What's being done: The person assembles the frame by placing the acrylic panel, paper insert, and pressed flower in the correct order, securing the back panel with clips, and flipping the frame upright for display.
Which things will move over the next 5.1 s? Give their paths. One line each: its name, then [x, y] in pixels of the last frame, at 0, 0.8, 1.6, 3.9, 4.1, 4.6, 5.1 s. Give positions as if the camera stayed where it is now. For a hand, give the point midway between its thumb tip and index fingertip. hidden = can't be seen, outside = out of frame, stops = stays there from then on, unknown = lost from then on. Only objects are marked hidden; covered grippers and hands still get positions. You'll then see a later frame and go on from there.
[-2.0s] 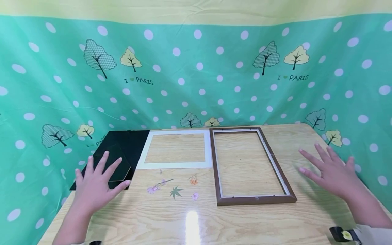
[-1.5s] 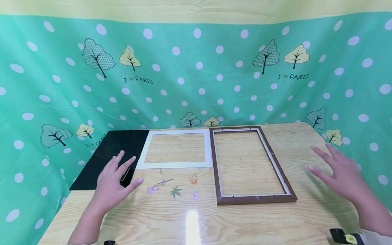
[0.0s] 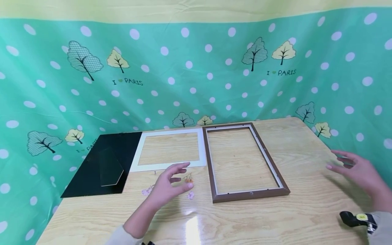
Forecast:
clear acrylic sheet: [294, 148] [294, 148] [297, 148] hidden [306, 136] [307, 129] [294, 129]
left hand: [188, 175] [208, 176] [211, 176] stops
right hand: [330, 158] [330, 162] [333, 166] unknown

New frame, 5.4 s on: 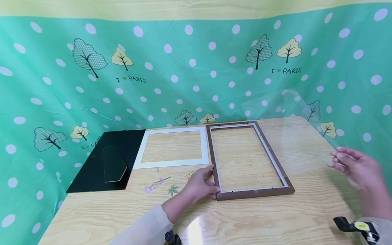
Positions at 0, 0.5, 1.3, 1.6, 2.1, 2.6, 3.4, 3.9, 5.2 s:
clear acrylic sheet: [289, 132] [274, 138] [262, 145] [257, 147] [253, 148] [249, 150] [248, 151] stops
right hand: [337, 152] [321, 157] [305, 157] [300, 160] [295, 160] [290, 161] [291, 161] [291, 161] [283, 167]

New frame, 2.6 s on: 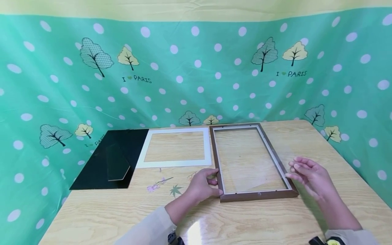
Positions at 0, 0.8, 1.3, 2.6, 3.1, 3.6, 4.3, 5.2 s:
left hand: [219, 183] [218, 183] [218, 183] [218, 183] [219, 182] [219, 182] [218, 183] [200, 177]
right hand: [294, 164] [295, 164] [295, 164] [287, 170] [283, 175] [281, 176] [279, 178] [291, 167]

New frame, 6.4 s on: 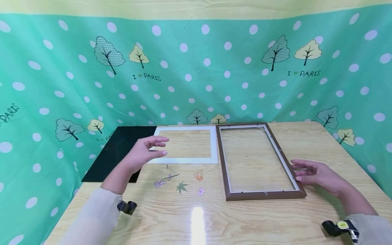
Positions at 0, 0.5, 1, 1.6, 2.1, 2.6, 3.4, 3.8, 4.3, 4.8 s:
white paper mat insert: [183, 144] [183, 144] [183, 144] [183, 145] [183, 144] [184, 144] [183, 144] [181, 139] [181, 137] [180, 132]
left hand: [165, 147] [162, 143] [159, 138] [151, 144] [149, 146] [151, 147] [149, 143] [146, 137] [145, 129] [140, 126]

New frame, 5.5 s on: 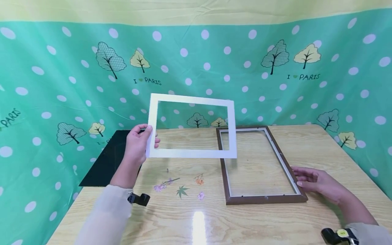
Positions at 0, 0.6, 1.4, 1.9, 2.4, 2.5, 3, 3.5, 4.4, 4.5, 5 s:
white paper mat insert: [193, 127] [227, 128] [244, 153] [245, 156] [249, 154] [251, 156] [253, 156] [255, 158] stops
left hand: [148, 126] [177, 119] [199, 118] [211, 120] [217, 126] [219, 129] [222, 136] [225, 143] [227, 152] [227, 150] [216, 141]

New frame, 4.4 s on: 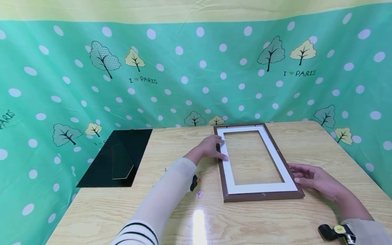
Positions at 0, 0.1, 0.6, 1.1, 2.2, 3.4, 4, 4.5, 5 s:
purple pressed flower sprig: [165, 181] [165, 181] [165, 181] [165, 181] [162, 183] [177, 183] [183, 177] [181, 166] [189, 152]
left hand: [224, 150] [224, 148] [213, 139] [195, 145] [172, 179] [171, 175] [168, 175] [167, 170] [174, 158]

